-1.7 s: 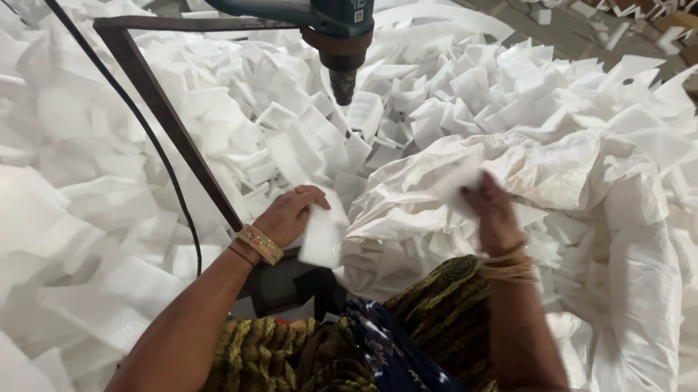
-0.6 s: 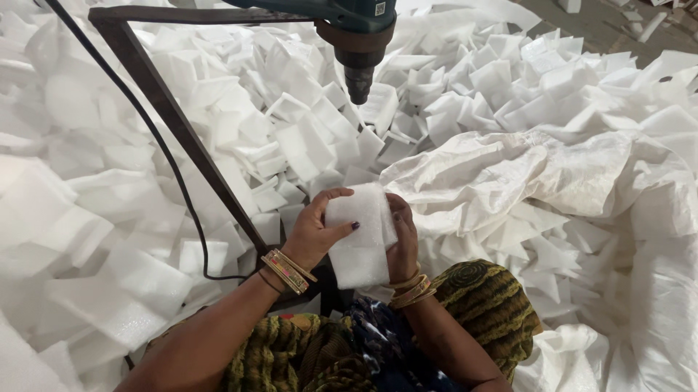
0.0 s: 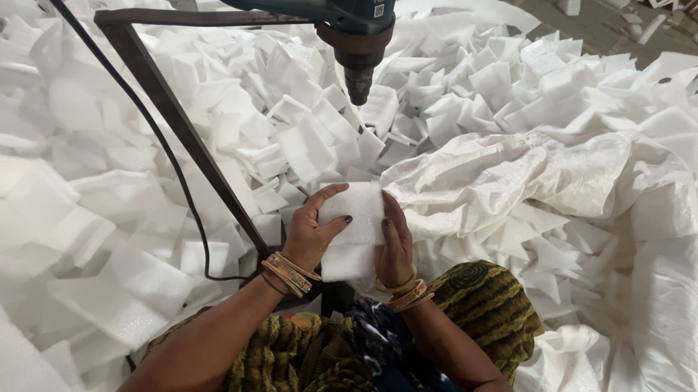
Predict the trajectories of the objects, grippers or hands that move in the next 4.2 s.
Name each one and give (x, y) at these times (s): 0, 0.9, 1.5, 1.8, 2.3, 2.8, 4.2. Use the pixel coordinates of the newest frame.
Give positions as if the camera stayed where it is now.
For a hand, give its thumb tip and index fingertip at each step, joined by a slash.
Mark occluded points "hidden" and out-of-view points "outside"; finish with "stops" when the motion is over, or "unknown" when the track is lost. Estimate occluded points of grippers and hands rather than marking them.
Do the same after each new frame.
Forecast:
white folded foam piece: (351, 230) (352, 228) (340, 168) (346, 162) (345, 211) (342, 181) (332, 198)
white foam triangle: (382, 220) (379, 218) (362, 149) (368, 142) hidden hidden (307, 189)
left hand: (349, 220)/(348, 188) (348, 219)/(345, 188) (325, 142)/(325, 119) (333, 133)/(329, 108) (340, 200)/(336, 168) (342, 171)/(334, 136) (302, 184)/(296, 158)
right hand: (385, 222)/(383, 194) (389, 224)/(380, 190) (403, 128)/(355, 123) (409, 116)/(359, 114) (377, 219)/(369, 173) (368, 157)/(367, 144) (352, 246)/(358, 221)

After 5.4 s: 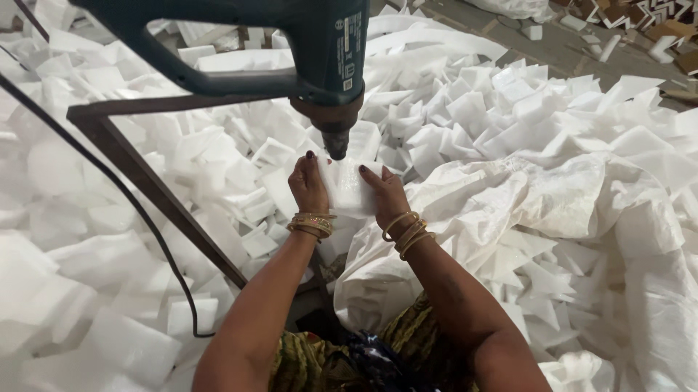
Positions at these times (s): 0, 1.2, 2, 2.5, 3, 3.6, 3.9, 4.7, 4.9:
white folded foam piece: (349, 186) (345, 261) (350, 253) (347, 186) (353, 235) (345, 258) (352, 272) hidden hidden
white foam triangle: hidden (321, 259) (325, 255) (326, 245) (326, 236) (318, 259) (326, 270) hidden hidden
left hand: (311, 155)/(326, 165) (315, 229)/(322, 226) (318, 232)/(325, 224) (317, 163)/(324, 156) (320, 213)/(332, 205) (319, 235)/(327, 231) (321, 243)/(325, 239) (249, 283)/(246, 269) (245, 283)/(244, 269)
right hand: (363, 169)/(359, 166) (364, 237)/(356, 235) (372, 230)/(365, 224) (368, 169)/(363, 168) (371, 210)/(367, 206) (370, 230)/(361, 226) (382, 244)/(376, 245) (572, 331)/(584, 294) outside

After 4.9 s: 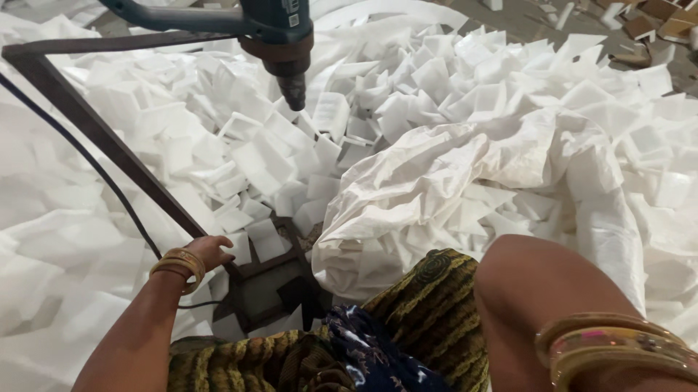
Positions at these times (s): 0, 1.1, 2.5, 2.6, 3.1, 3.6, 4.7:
white folded foam piece: hidden hidden (263, 293) (283, 278) (285, 233) (289, 219) (246, 195)
white foam triangle: hidden hidden (450, 194) (444, 192) (360, 163) (334, 242) (321, 219)
small white foam rectangle: hidden hidden hidden hidden (331, 253) (333, 220) (306, 274)
left hand: (230, 258)/(228, 246) (234, 321)/(238, 307) (268, 271)/(271, 253) (279, 248)/(281, 232) (260, 191)/(264, 182) (245, 190)/(248, 180) (244, 195)/(243, 180)
right hand: (534, 325)/(537, 289) (438, 232)/(452, 218) (465, 187)/(466, 181) (462, 185)/(463, 182) (392, 172)/(385, 169) (354, 238)/(340, 227) (348, 217)/(342, 212)

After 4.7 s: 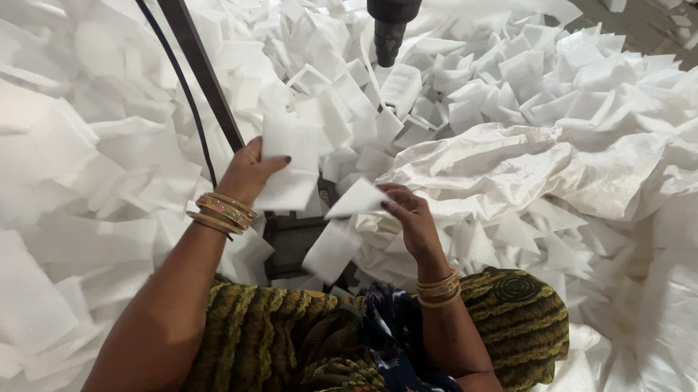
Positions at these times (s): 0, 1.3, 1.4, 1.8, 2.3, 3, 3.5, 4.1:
white folded foam piece: (289, 159) (357, 204) (356, 204) (354, 204) (357, 193) (365, 147) (350, 184) (323, 162)
white foam triangle: (358, 199) (391, 203) (390, 203) (389, 201) (385, 182) (389, 127) hidden hidden
left hand: (287, 159)/(288, 143) (354, 221)/(356, 167) (354, 221)/(356, 167) (356, 217)/(356, 166) (353, 198)/(351, 157) (358, 148)/(350, 107) (349, 200)/(342, 148) (317, 168)/(296, 124)
right hand: (386, 204)/(380, 197) (397, 207)/(395, 191) (396, 203)/(393, 188) (394, 204)/(390, 182) (423, 194)/(384, 161) (441, 141)/(380, 115) (385, 212)/(376, 152) (385, 179)/(379, 164)

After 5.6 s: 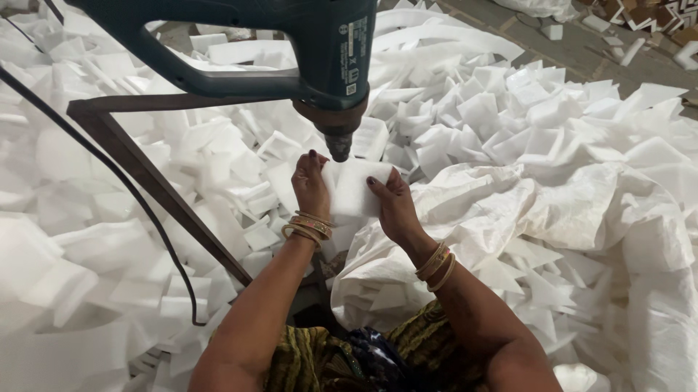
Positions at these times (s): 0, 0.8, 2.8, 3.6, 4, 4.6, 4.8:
white folded foam piece: (356, 188) (340, 248) (433, 171) hidden hidden hidden hidden
white folded foam piece: hidden hidden hidden (249, 328) (258, 335) (313, 259) (311, 250)
left hand: (313, 154)/(325, 165) (311, 215)/(311, 204) (301, 287)/(296, 272) (226, 360)/(235, 334) (246, 316)/(244, 321) (276, 249)/(270, 235) (272, 243)/(270, 233)
right hand: (371, 181)/(368, 171) (348, 238)/(342, 228) (452, 179)/(452, 175) (479, 302)/(489, 301) (465, 318)/(468, 315) (482, 281)/(481, 270) (484, 244)/(486, 232)

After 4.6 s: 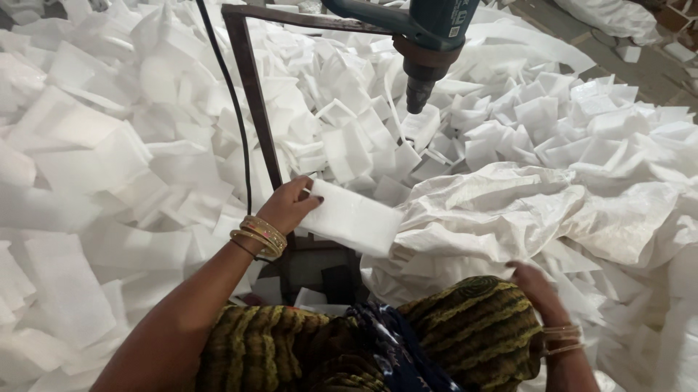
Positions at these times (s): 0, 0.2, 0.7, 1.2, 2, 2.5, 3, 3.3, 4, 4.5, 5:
white folded foam piece: (349, 218) (349, 208) (350, 210) (311, 192) (339, 224) (353, 220) (355, 218) (358, 216) (361, 187) (367, 173) (348, 193)
white foam triangle: hidden (500, 233) (381, 219) (381, 212) (376, 221) (382, 209) (384, 204) (386, 203) (389, 178) (397, 151) (374, 182)
left hand: (320, 200)/(314, 187) (319, 192)/(316, 185) (332, 186)/(325, 175) (300, 174)/(295, 168) (333, 202)/(336, 193) (345, 206)/(356, 196) (360, 223)/(360, 191) (364, 227)/(361, 191) (357, 185)/(358, 159) (365, 153)/(365, 124) (356, 208)/(351, 167)
right hand: (503, 274)/(503, 264) (515, 234)/(519, 224) (396, 218)/(394, 209) (392, 219)/(394, 214) (389, 223)/(389, 221) (386, 223)/(386, 208) (393, 217)/(387, 198) (398, 219)/(391, 194) (436, 187)/(387, 163) (443, 157)/(398, 138) (388, 219)/(382, 170)

